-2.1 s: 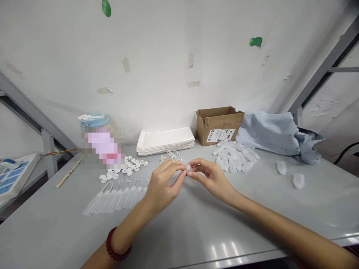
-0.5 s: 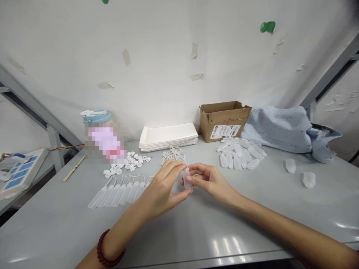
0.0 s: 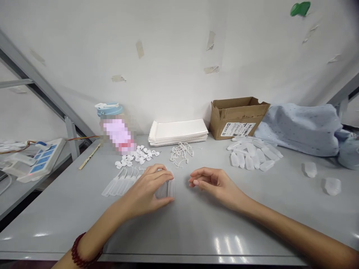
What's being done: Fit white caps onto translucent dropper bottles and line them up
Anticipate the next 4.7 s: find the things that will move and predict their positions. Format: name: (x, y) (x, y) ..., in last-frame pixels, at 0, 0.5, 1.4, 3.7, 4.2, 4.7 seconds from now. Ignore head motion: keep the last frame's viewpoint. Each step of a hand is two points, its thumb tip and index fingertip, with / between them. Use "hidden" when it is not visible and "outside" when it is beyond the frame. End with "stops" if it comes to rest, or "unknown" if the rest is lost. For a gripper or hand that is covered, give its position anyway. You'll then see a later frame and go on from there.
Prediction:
translucent dropper bottle: hidden hidden hidden hidden (212, 142) (195, 166)
white nozzle cap: hidden hidden hidden (180, 150) (182, 157) (194, 160)
left hand: (171, 197)/(176, 182) (169, 197)/(176, 184) (167, 197)/(177, 185) (182, 150)/(180, 152) (182, 156)/(183, 158) (192, 163)/(197, 162)
right hand: (193, 180)/(190, 178) (194, 180)/(192, 179) (206, 163)/(203, 163) unknown

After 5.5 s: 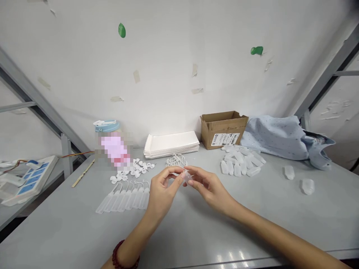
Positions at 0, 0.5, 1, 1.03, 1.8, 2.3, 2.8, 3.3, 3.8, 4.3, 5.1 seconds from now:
translucent dropper bottle: (186, 177) (187, 182) (171, 197) (170, 197) (169, 201) (169, 200) stops
white nozzle cap: (183, 173) (186, 172) (173, 185) (172, 186) (171, 190) (170, 189) stops
left hand: (184, 173)/(186, 173) (186, 188)/(188, 175) (172, 205)/(175, 189) (171, 206)/(175, 189) (169, 209)/(174, 192) (169, 210)/(173, 191) (171, 211)/(172, 190) (164, 212)/(164, 187) (161, 211)/(160, 185) (171, 170)/(173, 172) (172, 165)/(174, 166)
right hand: (190, 181)/(183, 169) (186, 181)/(189, 176) (175, 202)/(173, 192) (176, 203)/(173, 192) (176, 209)/(171, 195) (177, 209)/(170, 194) (176, 208)/(170, 193) (176, 207)/(170, 192) (177, 207)/(171, 191) (188, 187)/(184, 173) (222, 164)/(220, 160)

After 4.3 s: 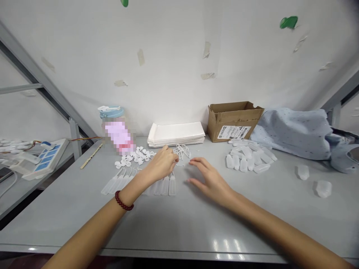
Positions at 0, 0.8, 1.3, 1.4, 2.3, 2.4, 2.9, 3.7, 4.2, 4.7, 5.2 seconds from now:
translucent dropper bottle: hidden (231, 157) (222, 160) (212, 161) (198, 175) (198, 175) (196, 174) (192, 178) (179, 184) (179, 187) (176, 188)
white nozzle cap: (177, 158) (177, 153) (186, 155) (187, 154) (192, 162) (193, 162) (196, 162) (194, 166) (181, 171) (179, 176) (178, 176)
left hand: (173, 160)/(176, 162) (174, 155)/(176, 156) (185, 159)/(186, 162) (188, 158)/(187, 161) (193, 163)/(194, 167) (194, 163)/(195, 166) (192, 169)/(197, 165) (191, 187)/(198, 169) (183, 192)/(186, 174) (177, 194)/(178, 182) (176, 196)/(178, 184)
right hand: (190, 178)/(186, 164) (227, 158)/(225, 153) (221, 159)/(217, 152) (212, 161)/(208, 152) (197, 174)/(192, 166) (196, 174)/(193, 166) (197, 172)/(193, 167) (193, 169)/(187, 174) (186, 195)/(183, 170) (188, 201)/(179, 181) (187, 201)/(179, 184)

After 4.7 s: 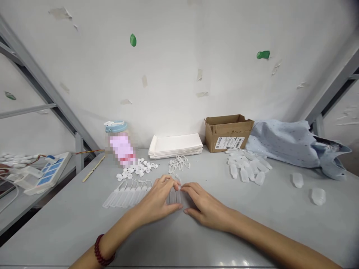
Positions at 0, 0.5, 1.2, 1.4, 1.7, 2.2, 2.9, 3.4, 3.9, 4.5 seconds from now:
translucent dropper bottle: hidden hidden hidden hidden hidden (230, 162) (198, 179) (199, 171) (196, 173) (194, 176)
white nozzle cap: hidden hidden hidden hidden hidden (172, 161) (187, 167) (188, 171) (182, 169) (187, 171)
left hand: (178, 205)/(179, 193) (177, 207)/(179, 195) (176, 191)/(173, 187) (172, 170)/(172, 172) (168, 164)/(172, 161) (167, 164)/(174, 163) (189, 169)/(187, 163) (190, 170)/(191, 166) (189, 167)/(190, 164) (193, 170)/(197, 173)
right hand: (188, 212)/(179, 192) (188, 212)/(179, 195) (193, 197)/(184, 192) (214, 176)/(205, 175) (229, 160)/(231, 161) (235, 167)/(229, 165) (197, 180)/(194, 175) (202, 168)/(199, 165) (200, 171)/(202, 174) (194, 181)/(194, 165)

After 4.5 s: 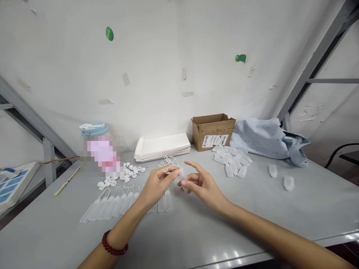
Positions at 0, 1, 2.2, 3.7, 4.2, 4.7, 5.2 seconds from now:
translucent dropper bottle: (181, 176) (182, 179) (173, 197) stops
white nozzle cap: (174, 172) (184, 170) (176, 187) (173, 188) stops
white nozzle cap: hidden hidden hidden hidden (159, 168) (166, 169) (170, 173)
left hand: (179, 171)/(184, 173) (181, 182)/(185, 174) (177, 204)/(177, 194) (153, 169)/(158, 170) (153, 173)/(160, 170) (163, 172)/(167, 171) (169, 174)/(171, 174)
right hand: (181, 182)/(182, 165) (182, 178)/(187, 173) (180, 193)/(179, 194) (196, 166)/(196, 164) (215, 165)/(213, 161) (206, 166)/(203, 167) (226, 163)/(229, 166)

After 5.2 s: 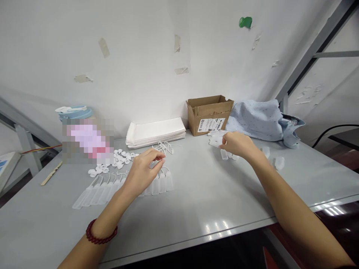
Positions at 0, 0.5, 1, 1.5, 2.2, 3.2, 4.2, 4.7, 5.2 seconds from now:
translucent dropper bottle: (218, 141) (212, 169) (186, 169) (183, 170) (181, 166) (180, 168) (181, 172) stops
white nozzle cap: (164, 158) (173, 164) (177, 164) (179, 164) (178, 163) (182, 158) stops
left hand: (163, 160)/(165, 159) (173, 165)/(175, 166) (177, 166)/(182, 167) (179, 166)/(184, 168) (177, 166)/(182, 162) (180, 173)/(186, 159) (184, 180)/(187, 160) (184, 179)/(186, 160) (183, 179)/(184, 162)
right hand: (221, 147)/(225, 149) (207, 170)/(212, 168) (184, 173)/(184, 170) (181, 173)/(183, 173) (181, 169)/(178, 158) (179, 164)/(178, 169) (183, 156)/(176, 166) (181, 159)/(178, 166) (180, 162)/(183, 174)

